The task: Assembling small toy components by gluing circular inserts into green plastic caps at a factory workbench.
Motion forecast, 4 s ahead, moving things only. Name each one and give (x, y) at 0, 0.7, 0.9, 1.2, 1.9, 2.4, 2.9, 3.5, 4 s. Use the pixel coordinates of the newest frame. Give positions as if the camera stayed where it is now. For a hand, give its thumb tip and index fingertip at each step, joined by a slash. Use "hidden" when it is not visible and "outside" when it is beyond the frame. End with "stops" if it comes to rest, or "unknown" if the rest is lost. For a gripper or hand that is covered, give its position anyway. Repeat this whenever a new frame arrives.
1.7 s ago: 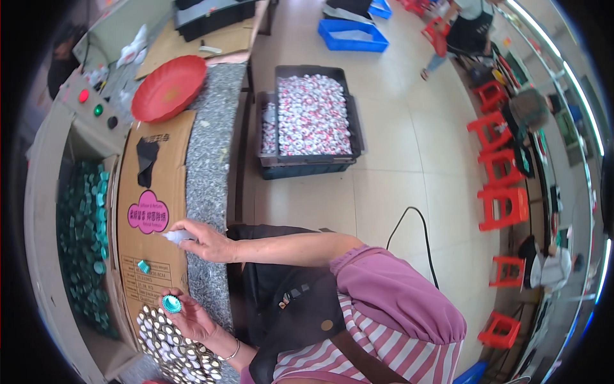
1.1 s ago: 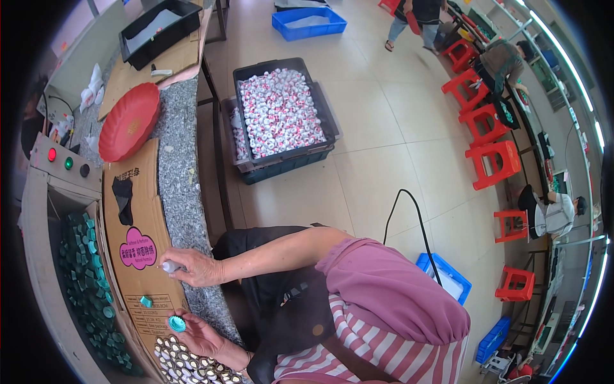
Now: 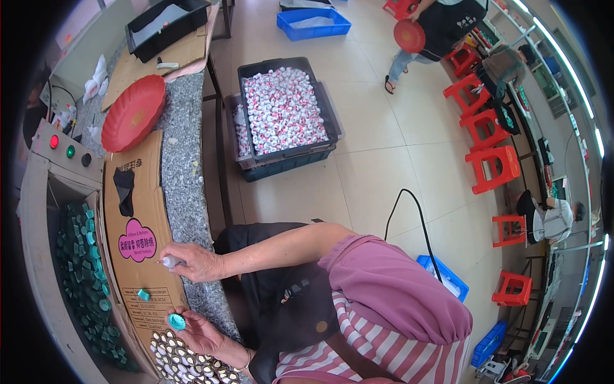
green plastic cap: (177, 322) (179, 320) (180, 323) (186, 317) (169, 331) (163, 329) (163, 326) (222, 358) (201, 334)
small translucent glue bottle: hidden (171, 259) (169, 263) (182, 252) (171, 268) (167, 275) (166, 274) (173, 234) (174, 241)
left hand: (178, 332)/(166, 312) (181, 330)/(168, 311) (184, 334)/(168, 316) (191, 328)/(175, 312) (174, 339)/(157, 323) (171, 338)/(152, 322) (171, 334)/(154, 315) (228, 365)/(209, 352) (209, 341)/(189, 333)

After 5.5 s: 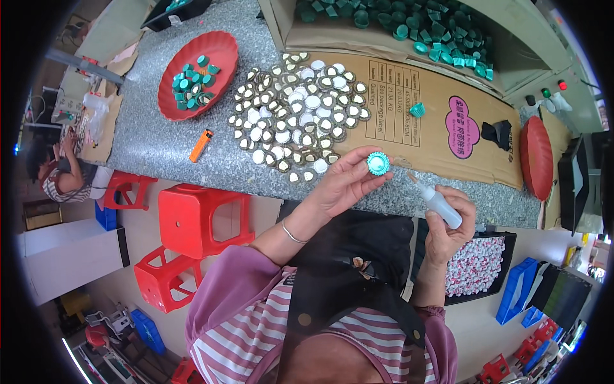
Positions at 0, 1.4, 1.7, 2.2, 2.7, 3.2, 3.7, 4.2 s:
green plastic cap: (378, 164) (380, 176) (380, 175) (378, 174) (380, 169) (379, 164) (361, 159) (383, 180)
small translucent glue bottle: (440, 205) (411, 206) (412, 205) (410, 204) (415, 207) (436, 207) (425, 206) (428, 223)
left hand: (364, 164)/(379, 150) (367, 172)/(383, 163) (369, 172)/(381, 162) (368, 174)/(379, 161) (373, 173)/(380, 156) (369, 168)/(377, 151) (351, 162)/(360, 144) (370, 181)/(380, 164)
right hand: (427, 211)/(451, 198) (398, 212)/(417, 196) (400, 211)/(418, 194) (400, 210)/(417, 195) (403, 211)/(420, 198) (424, 212)/(443, 199) (420, 214)/(430, 197) (416, 229)/(438, 213)

